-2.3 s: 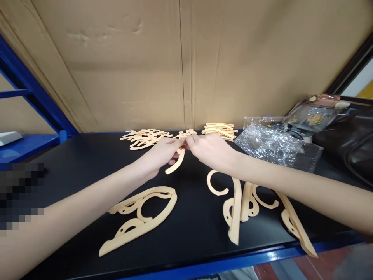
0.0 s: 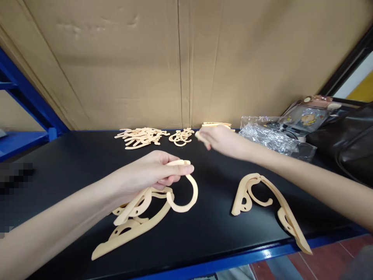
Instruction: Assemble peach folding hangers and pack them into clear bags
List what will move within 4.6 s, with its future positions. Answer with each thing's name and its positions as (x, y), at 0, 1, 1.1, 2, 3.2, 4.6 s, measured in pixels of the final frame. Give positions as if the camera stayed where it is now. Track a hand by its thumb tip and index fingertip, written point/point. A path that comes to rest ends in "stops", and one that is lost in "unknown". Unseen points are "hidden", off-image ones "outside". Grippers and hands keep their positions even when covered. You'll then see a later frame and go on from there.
peach folding hanger: (169, 177) (167, 144) (167, 148) (213, 161) (187, 154) (205, 158)
left hand: (197, 173)/(171, 176) (175, 142)/(180, 135) (174, 142)/(180, 138) (182, 141)/(178, 157) (191, 151)/(197, 158) (202, 157)/(200, 171)
right hand: (205, 138)/(204, 146) (188, 135)/(190, 138) (186, 135)/(190, 137) (196, 143)/(189, 143) (226, 129)/(224, 124) (204, 138)/(198, 141)

